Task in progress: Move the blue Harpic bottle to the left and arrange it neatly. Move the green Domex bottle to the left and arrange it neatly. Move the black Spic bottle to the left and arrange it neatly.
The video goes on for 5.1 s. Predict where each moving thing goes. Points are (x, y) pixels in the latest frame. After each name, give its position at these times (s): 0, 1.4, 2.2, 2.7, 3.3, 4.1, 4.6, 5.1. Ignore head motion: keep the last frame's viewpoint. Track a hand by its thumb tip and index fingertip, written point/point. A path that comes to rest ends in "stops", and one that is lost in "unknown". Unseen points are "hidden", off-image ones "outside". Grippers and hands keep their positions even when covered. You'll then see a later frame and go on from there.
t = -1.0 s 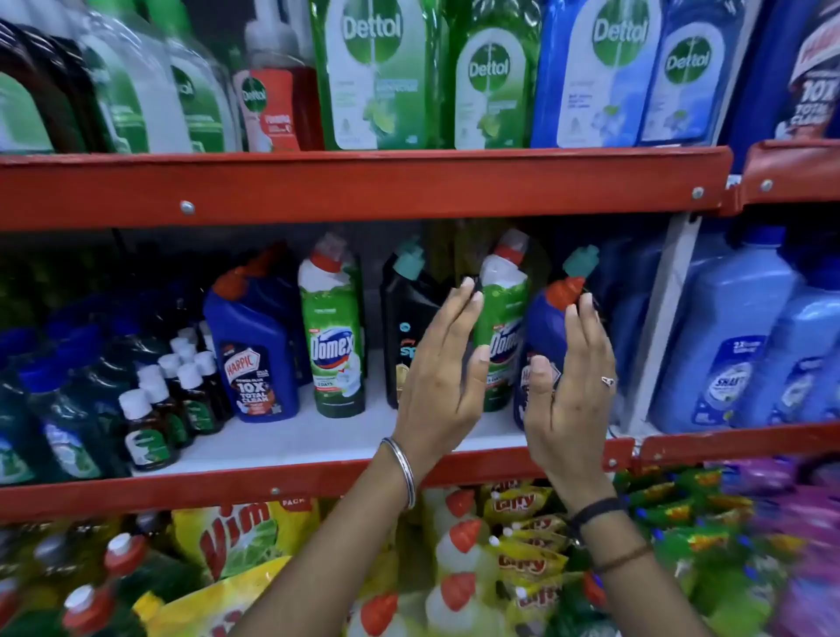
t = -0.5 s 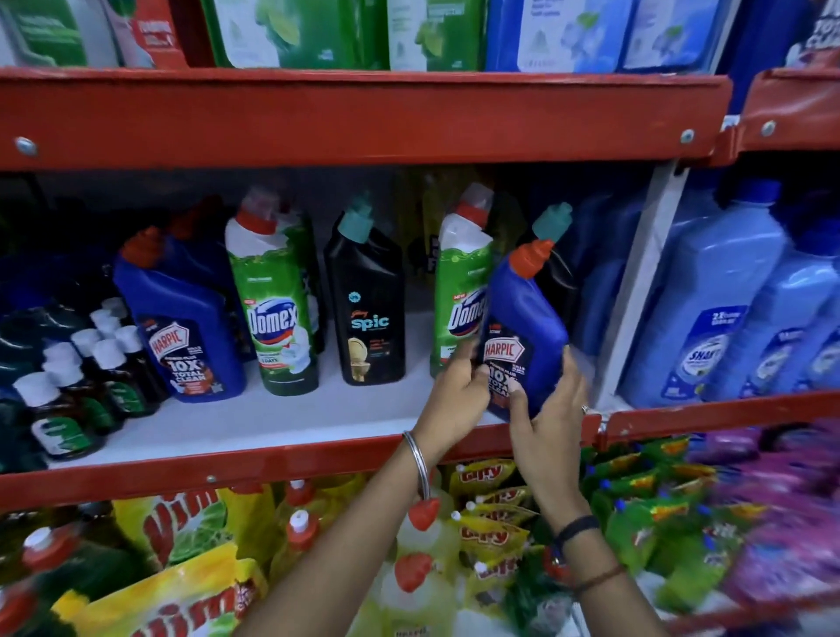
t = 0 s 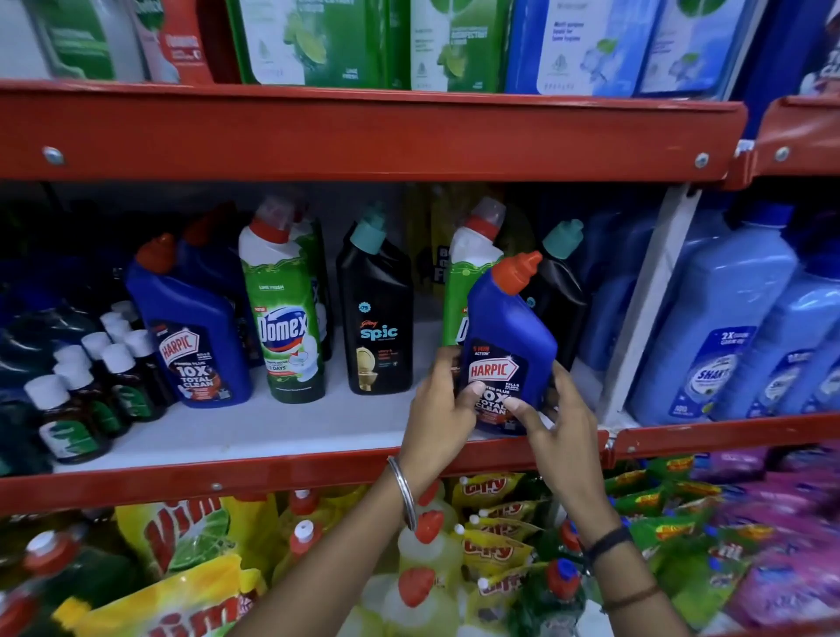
blue Harpic bottle: (507, 349) (163, 361) (154, 364) stops
green Domex bottle: (465, 292) (465, 292) (465, 292) (471, 301) (446, 314) (266, 335) stops
left hand: (478, 383)/(468, 351) (137, 406)/(122, 377) (325, 386)/(315, 358) (452, 352)/(439, 314) (432, 370)/(407, 314) (258, 398)/(227, 338) (270, 399)/(230, 348) (440, 377)/(430, 335)
right hand: (505, 394)/(531, 352) (177, 408)/(212, 358) (387, 372)/(394, 353) (488, 345)/(487, 320) (449, 361)/(469, 332) (280, 382)/(302, 348) (292, 385)/(313, 349) (503, 378)/(529, 347)

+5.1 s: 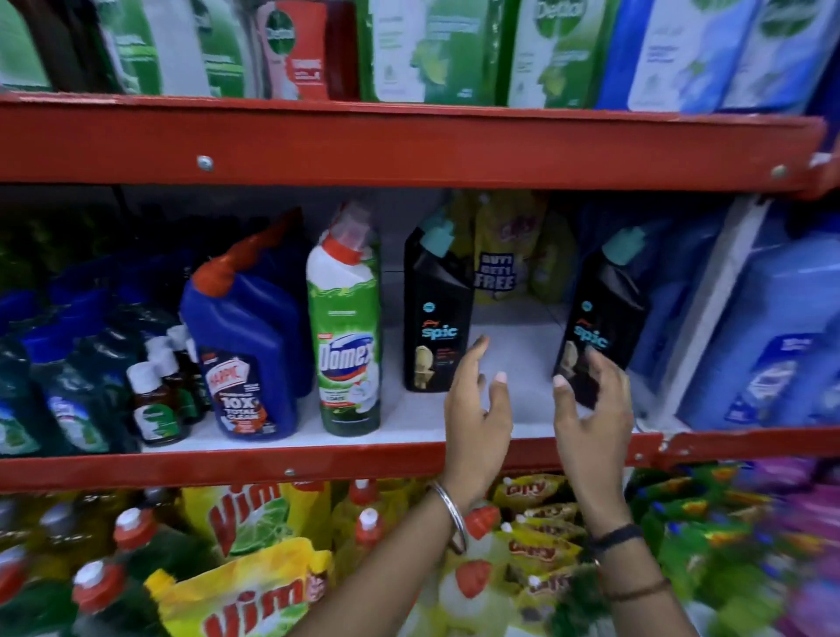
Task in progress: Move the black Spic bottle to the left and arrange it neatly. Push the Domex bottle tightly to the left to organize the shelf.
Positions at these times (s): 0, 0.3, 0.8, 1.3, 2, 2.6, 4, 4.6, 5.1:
green Domex bottle: (345, 331) (345, 331) (345, 331) (345, 331) (345, 331) (345, 331) (334, 333) (326, 334) (326, 334)
black Spic bottle: (602, 322) (600, 323) (585, 326) (495, 321) (444, 339) stops
left hand: (503, 375)/(492, 335) (562, 355)/(554, 316) (558, 357)/(552, 330) (473, 360)/(458, 311) (428, 367)/(409, 333) (406, 360)/(404, 329) (281, 368)/(302, 330) (161, 379)/(175, 341) (163, 377)/(180, 335)
right hand: (562, 377)/(587, 348) (588, 375)/(634, 348) (587, 370)/(612, 344) (503, 374)/(518, 336) (463, 380)/(470, 358) (492, 368)/(470, 356) (362, 375)/(361, 342) (251, 402)/(286, 355) (260, 382)/(284, 356)

